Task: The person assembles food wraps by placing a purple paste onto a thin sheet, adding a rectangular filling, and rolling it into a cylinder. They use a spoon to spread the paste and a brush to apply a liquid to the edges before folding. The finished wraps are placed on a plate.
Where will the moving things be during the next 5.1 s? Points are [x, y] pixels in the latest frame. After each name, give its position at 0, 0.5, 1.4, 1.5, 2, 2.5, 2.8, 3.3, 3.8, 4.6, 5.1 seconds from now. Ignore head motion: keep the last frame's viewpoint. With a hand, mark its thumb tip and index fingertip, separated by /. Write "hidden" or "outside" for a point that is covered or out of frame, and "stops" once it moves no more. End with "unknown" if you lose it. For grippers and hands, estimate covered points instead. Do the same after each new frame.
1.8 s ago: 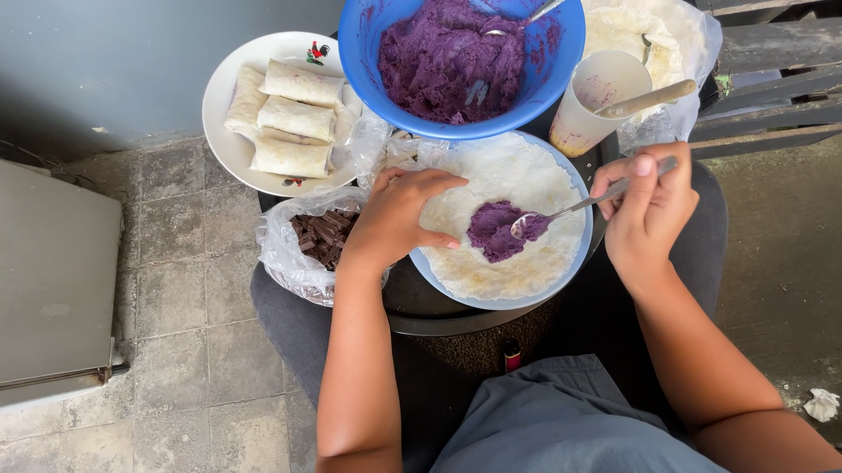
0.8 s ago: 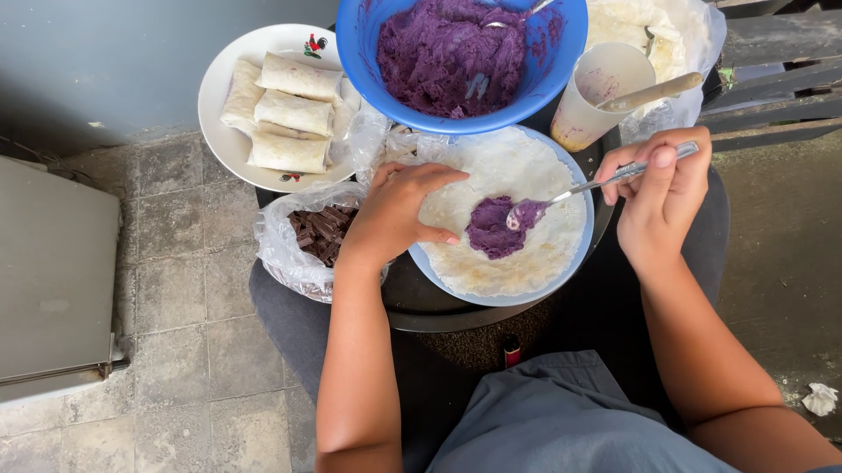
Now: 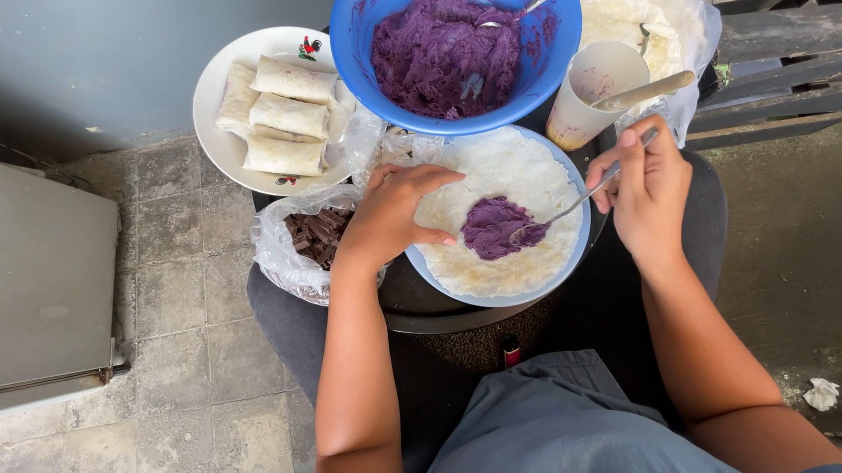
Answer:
metal spoon: [581, 200] [581, 191] [565, 194] [580, 175] [578, 188] [589, 186] [543, 161] [571, 162] [569, 162] [604, 166] [491, 92]
left hand: [454, 247]/[460, 178] [454, 246]/[460, 177] [456, 248]/[460, 177] [454, 245]/[463, 178] [454, 245]/[463, 179] [454, 247]/[460, 176] [456, 249]/[461, 176] [456, 247]/[460, 175] [454, 246]/[462, 178] [454, 245]/[463, 178] [395, 135]/[406, 110]
right hand: [642, 129]/[622, 154] [647, 142]/[622, 154] [633, 156]/[612, 166] [656, 155]/[644, 157] [633, 152]/[623, 164] [679, 145]/[653, 148] [626, 143]/[593, 148] [663, 135]/[626, 144] [648, 135]/[623, 149] [717, 121]/[683, 136] [517, 103]/[494, 107]

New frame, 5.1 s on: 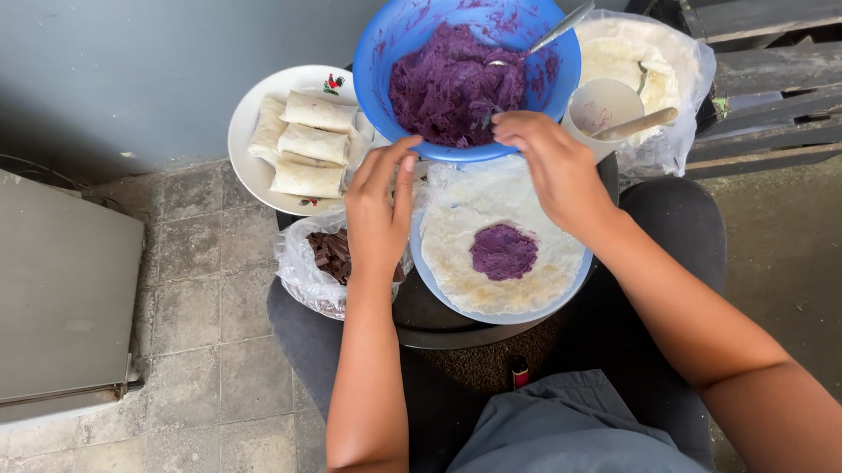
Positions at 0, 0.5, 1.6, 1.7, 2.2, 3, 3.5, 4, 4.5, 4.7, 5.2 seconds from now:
pale rectangular filling sticks: hidden hidden hidden hidden hidden hidden [404, 180] [479, 206] [500, 254] [502, 251] [504, 258]
left hand: [411, 161]/[421, 140] [364, 151]/[372, 126] [406, 192]/[405, 173] [406, 198]/[398, 184] [401, 182]/[398, 165] [403, 179]/[395, 174] [406, 191]/[393, 184] [477, 224]/[479, 208] [502, 266]/[500, 253] [498, 267]/[497, 247] [495, 272]/[501, 261]
right hand: [519, 134]/[499, 137] [499, 140]/[480, 139] [455, 207]/[444, 211] [455, 207]/[447, 213] [452, 210]/[444, 215] [456, 208]/[443, 211] [457, 203]/[447, 207] [489, 216]/[480, 186] [517, 253]/[516, 251] [516, 249]/[510, 248] [518, 259]/[522, 257]

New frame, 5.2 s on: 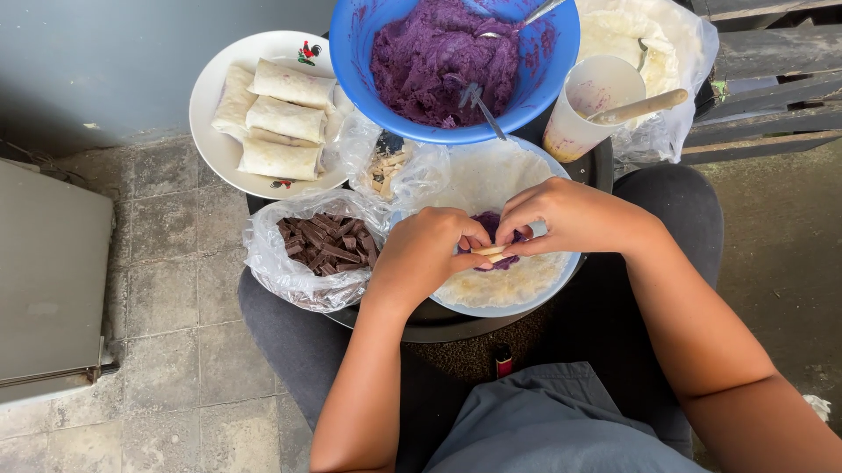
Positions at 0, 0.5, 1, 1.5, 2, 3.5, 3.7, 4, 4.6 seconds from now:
thin white spring roll wrapper: [491, 230] [491, 230] [491, 230] [489, 227] [490, 223] [496, 207] [492, 207] [491, 209] [485, 209]
left hand: [481, 267]/[487, 255] [482, 259]/[490, 258] [482, 258]/[493, 252] [458, 249]/[471, 245] [473, 274]/[475, 271] [477, 232]/[492, 219] [467, 243]/[490, 211] [467, 242]/[481, 214] [461, 243]/[471, 217]
right hand: [505, 253]/[510, 251] [509, 254]/[508, 260] [509, 250]/[504, 257] [507, 305]/[501, 290] [506, 276]/[519, 263] [489, 214]/[476, 183] [497, 205]/[477, 176] [497, 236]/[483, 204] [495, 238]/[484, 212]

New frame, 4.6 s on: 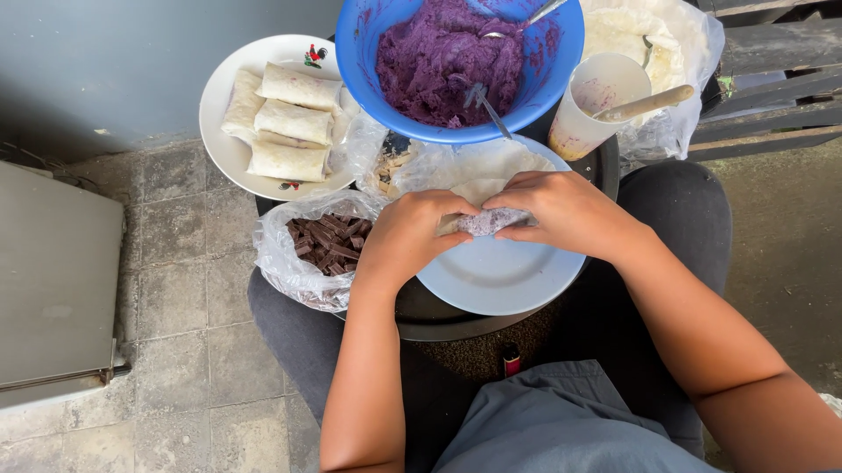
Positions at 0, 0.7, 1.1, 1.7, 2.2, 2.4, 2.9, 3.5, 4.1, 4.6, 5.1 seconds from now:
thin white spring roll wrapper: [489, 208] [480, 205] [481, 206] [488, 208] [490, 205] [496, 207] [512, 208] [516, 206] [518, 206] [503, 203] [499, 205]
left hand: [467, 241]/[475, 215] [436, 253]/[438, 235] [448, 242]/[463, 220] [445, 234]/[458, 235] [465, 236]/[459, 232] [474, 243]/[477, 238] [486, 256]/[495, 239] stops
right hand: [500, 236]/[489, 211] [491, 236]/[475, 216] [496, 231]/[483, 210] [495, 237]/[483, 216] [497, 242]/[488, 219] [502, 248]/[497, 220] [540, 244]/[549, 224] [550, 267]/[536, 224] [523, 277]/[528, 221] [510, 284]/[506, 222] [535, 269]/[504, 207]

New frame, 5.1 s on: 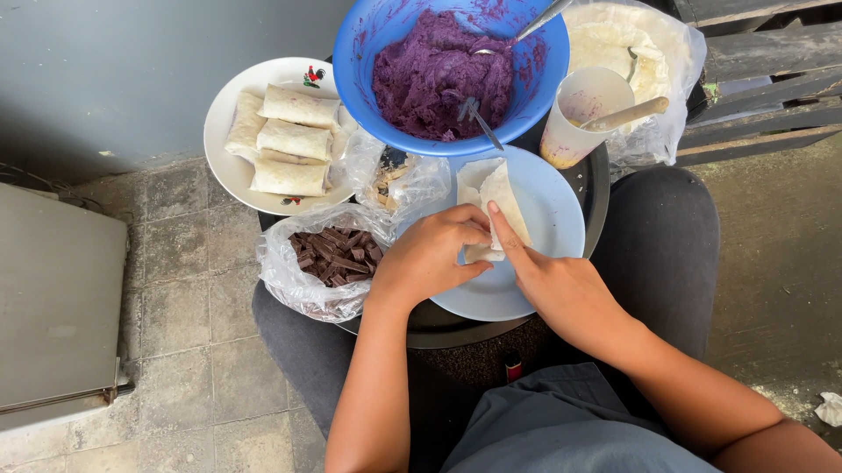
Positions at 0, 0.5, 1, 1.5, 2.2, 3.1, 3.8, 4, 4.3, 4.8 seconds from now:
left hand: [481, 266]/[491, 248] [483, 271]/[485, 232] [477, 256]/[490, 256] [476, 254]/[482, 261] [482, 262]/[485, 227] [481, 226]/[477, 212] [467, 210]/[450, 192] [476, 224]/[465, 195] [470, 231]/[469, 200] [453, 234]/[465, 219]
right hand: [531, 275]/[498, 215] [520, 268]/[501, 197] [524, 240]/[513, 233] [510, 251]/[494, 243] [522, 255]/[502, 219] [509, 222]/[502, 214] [507, 203]/[492, 193] [506, 212]/[493, 172] [508, 223]/[495, 176] [515, 269]/[504, 235]

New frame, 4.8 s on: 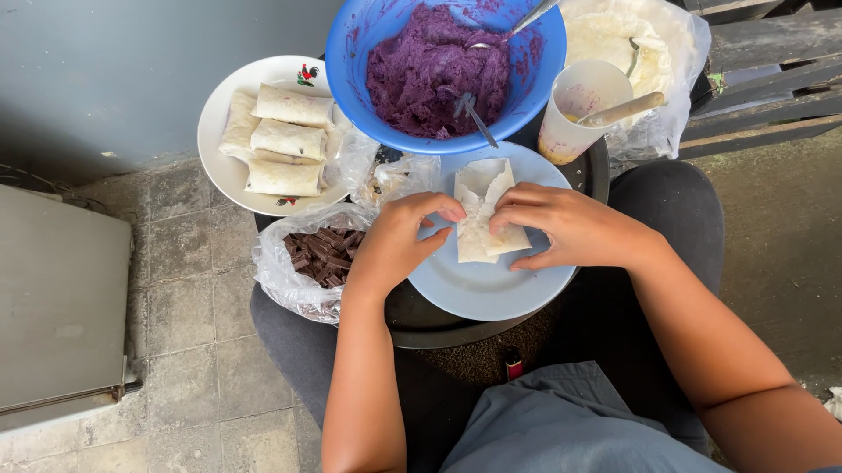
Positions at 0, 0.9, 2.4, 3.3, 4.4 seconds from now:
left hand: [450, 233]/[462, 218] [465, 242]/[463, 239] [478, 255]/[478, 223] [467, 220]/[471, 206] [442, 191]/[450, 181]
right hand: [513, 267]/[501, 233] [517, 229]/[524, 231] [507, 254]/[501, 229] [505, 215]/[502, 209] [493, 231]/[489, 201]

